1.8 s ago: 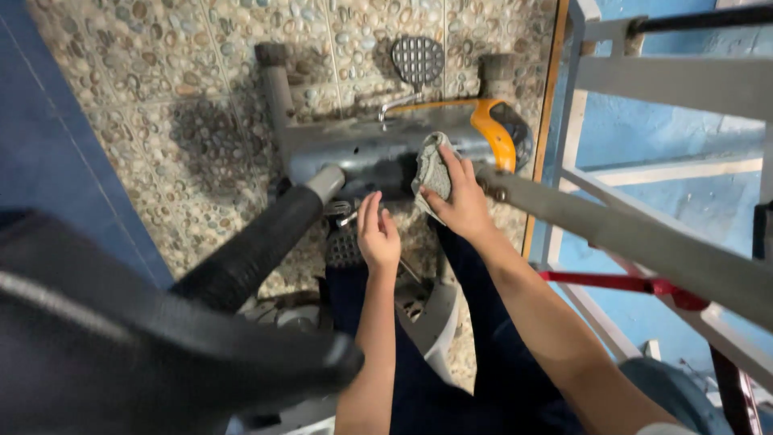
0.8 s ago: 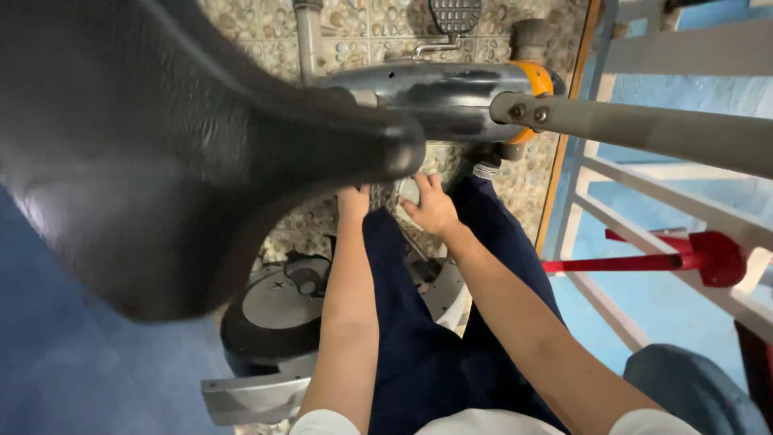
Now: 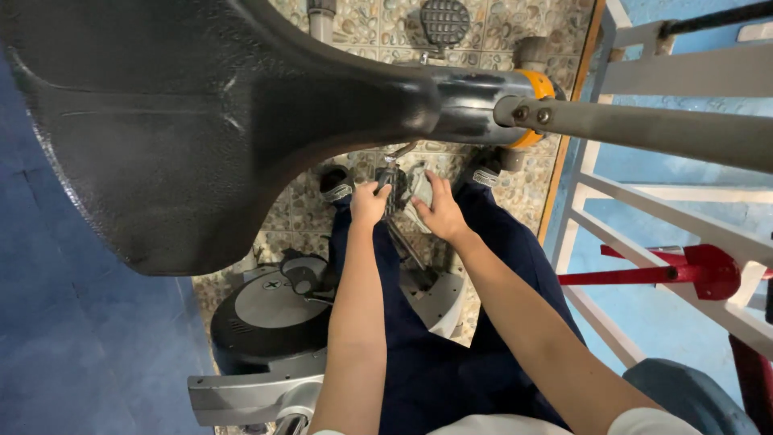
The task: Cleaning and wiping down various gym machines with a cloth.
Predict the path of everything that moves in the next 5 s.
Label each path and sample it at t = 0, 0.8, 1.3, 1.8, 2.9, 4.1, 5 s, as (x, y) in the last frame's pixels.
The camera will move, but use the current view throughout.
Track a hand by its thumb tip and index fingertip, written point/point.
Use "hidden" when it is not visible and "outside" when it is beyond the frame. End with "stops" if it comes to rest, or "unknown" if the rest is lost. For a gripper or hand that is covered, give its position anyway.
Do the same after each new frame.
grey cleaning cloth: (418, 193) (426, 176) (416, 185) (415, 199) (403, 189) (389, 207) (403, 191)
left hand: (391, 187)/(385, 190) (402, 183)/(399, 177) (392, 193)/(390, 182) (391, 200)/(392, 188) (388, 204)/(385, 191) (377, 201)/(377, 193) (381, 201)/(380, 194)
right hand: (413, 200)/(426, 172) (417, 190)/(436, 155) (410, 205)/(420, 169) (405, 207)/(420, 174) (402, 210)/(408, 170) (388, 232)/(380, 201) (394, 219)/(396, 181)

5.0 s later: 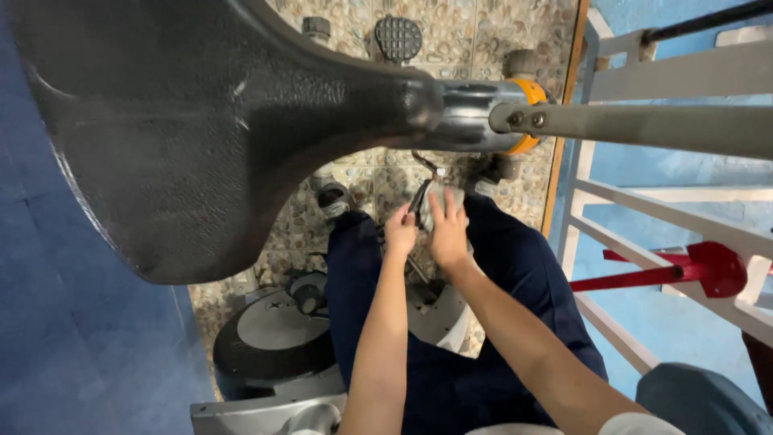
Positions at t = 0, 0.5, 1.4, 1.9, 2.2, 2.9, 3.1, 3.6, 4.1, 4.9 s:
grey cleaning cloth: (437, 203) (426, 246) outside (85, 69) outside (108, 43) (68, 22) outside hidden hidden
black exercise bike pedal: (420, 201) (417, 221) hidden hidden hidden hidden hidden hidden hidden hidden
left hand: (412, 213)/(410, 206) (411, 243)/(410, 239) outside (157, 216)/(106, 116) (110, 168)/(43, 85) (104, 227)/(119, 152) (12, 256)/(49, 196) outside outside unknown
right hand: (427, 231)/(431, 194) (429, 268)/(427, 234) outside (134, 176)/(0, 3) (20, 169)/outside (145, 116)/outside (113, 102)/outside outside unknown

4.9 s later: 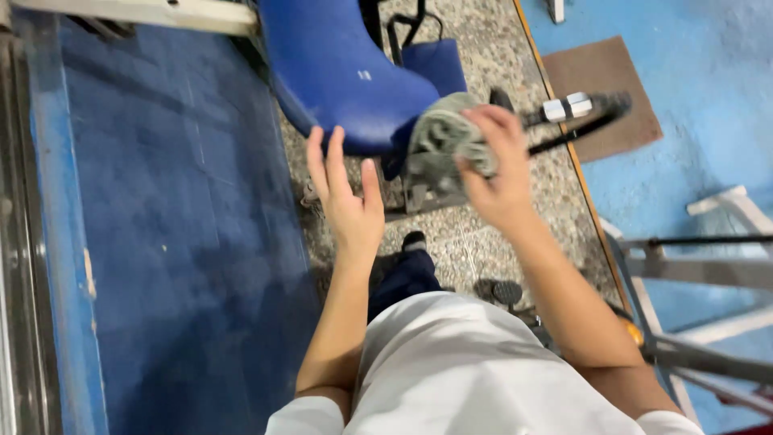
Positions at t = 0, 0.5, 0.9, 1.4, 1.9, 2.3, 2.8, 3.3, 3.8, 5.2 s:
grey cleaning cloth: (447, 147) (384, 116) (359, 89) (383, 148) (413, 157) (376, 155) (364, 191) (368, 182) (342, 139) (318, 123)
left hand: (369, 160)/(344, 128) (354, 125)/(347, 98) (336, 113)/(308, 83) (367, 167)/(340, 151) (405, 180)/(368, 188) (418, 179)/(378, 189) (396, 206)/(370, 224) (406, 192)/(379, 219) (377, 188)/(357, 218) (344, 143)/(322, 170)
right hand: (455, 151)/(462, 112) (361, 113)/(340, 72) (344, 121)/(314, 75) (387, 161)/(350, 139) (418, 173)/(392, 154) (385, 183)/(355, 165) (391, 205)/(365, 203) (379, 184)/(355, 191) (352, 139)/(327, 137) (318, 138)/(294, 138)

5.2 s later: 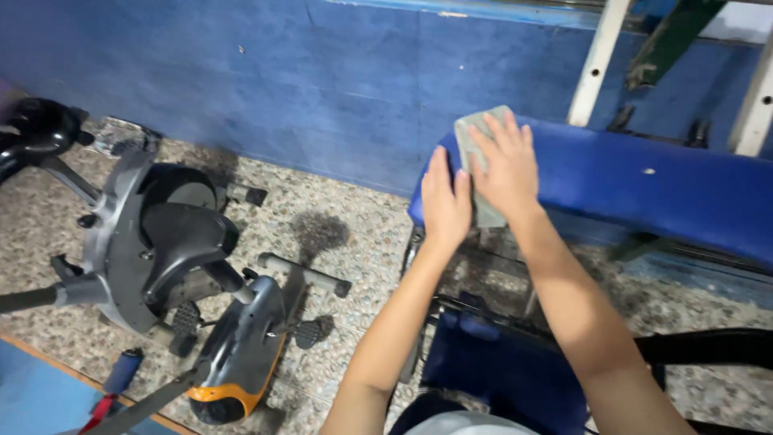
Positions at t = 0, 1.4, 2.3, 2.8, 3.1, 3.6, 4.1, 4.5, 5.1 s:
grey cleaning cloth: (483, 157) (524, 175) (507, 160) (545, 160) (547, 150) (550, 156) (572, 163) (636, 178) (689, 171)
left hand: (461, 174)/(442, 150) (491, 160)/(483, 127) (488, 150)/(486, 119) (522, 168)/(524, 136) (530, 148)/(528, 117) (537, 147)/(534, 119) (545, 157)/(541, 124) (541, 154)/(544, 125) (604, 156)/(613, 125)
right hand: (471, 156)/(469, 128) (512, 174)/(521, 142) (496, 176)/(503, 129) (529, 164)/(546, 127) (535, 154)/(548, 114) (542, 143)/(561, 106) (550, 159)/(588, 122) (631, 173)/(651, 138) (695, 159)/(724, 126)

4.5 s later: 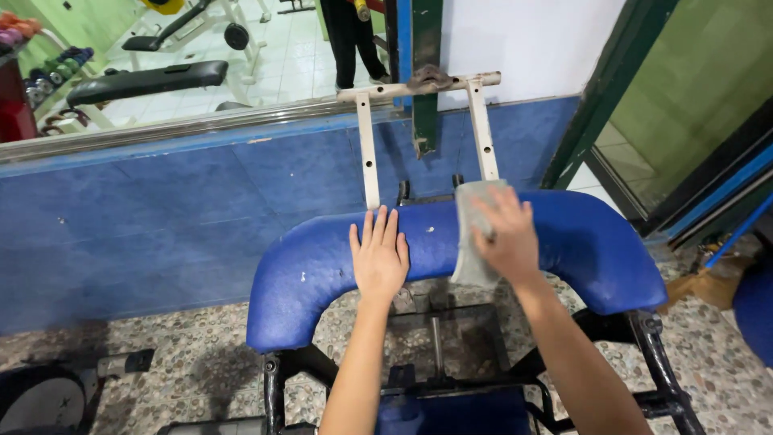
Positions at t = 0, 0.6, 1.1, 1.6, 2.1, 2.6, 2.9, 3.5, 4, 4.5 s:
grey cleaning cloth: (478, 230) (512, 213) (526, 217) (531, 228) (486, 225) (514, 223) (566, 216) (581, 213) (602, 245) (606, 258)
left hand: (401, 233)/(395, 211) (448, 221)/(444, 197) (450, 220)/(446, 196) (453, 224)/(450, 201) (453, 228)/(449, 204) (453, 226)/(449, 202) (455, 222)/(451, 200) (453, 218)/(448, 197) stops
right hand: (475, 227)/(473, 199) (512, 204)/(516, 178) (524, 214)/(528, 188) (526, 234)/(535, 205) (478, 232)/(481, 201) (509, 231)/(518, 199) (564, 213)/(590, 182) (579, 199)/(620, 174) (597, 236)/(635, 213) (581, 267)/(624, 241)

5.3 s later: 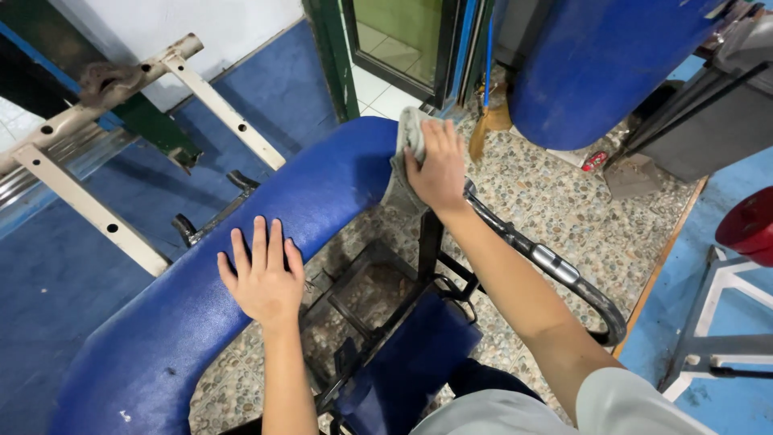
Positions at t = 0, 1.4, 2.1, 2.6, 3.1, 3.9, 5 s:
grey cleaning cloth: (409, 157) (519, 235) (507, 258) (548, 274) (583, 312) (553, 296) (584, 329)
left hand: (286, 241)/(278, 220) (492, 327)/(493, 306) (518, 302)/(494, 281) (554, 320)/(537, 300) (573, 335)/(551, 316) (550, 339)/(538, 325) (556, 363)/(550, 351)
right hand: (405, 150)/(421, 120) (539, 229)/(524, 208) (526, 287)/(507, 267) (548, 288)/(551, 256) (588, 333)/(592, 295) (544, 316)/(549, 276) (576, 346)/(590, 303)

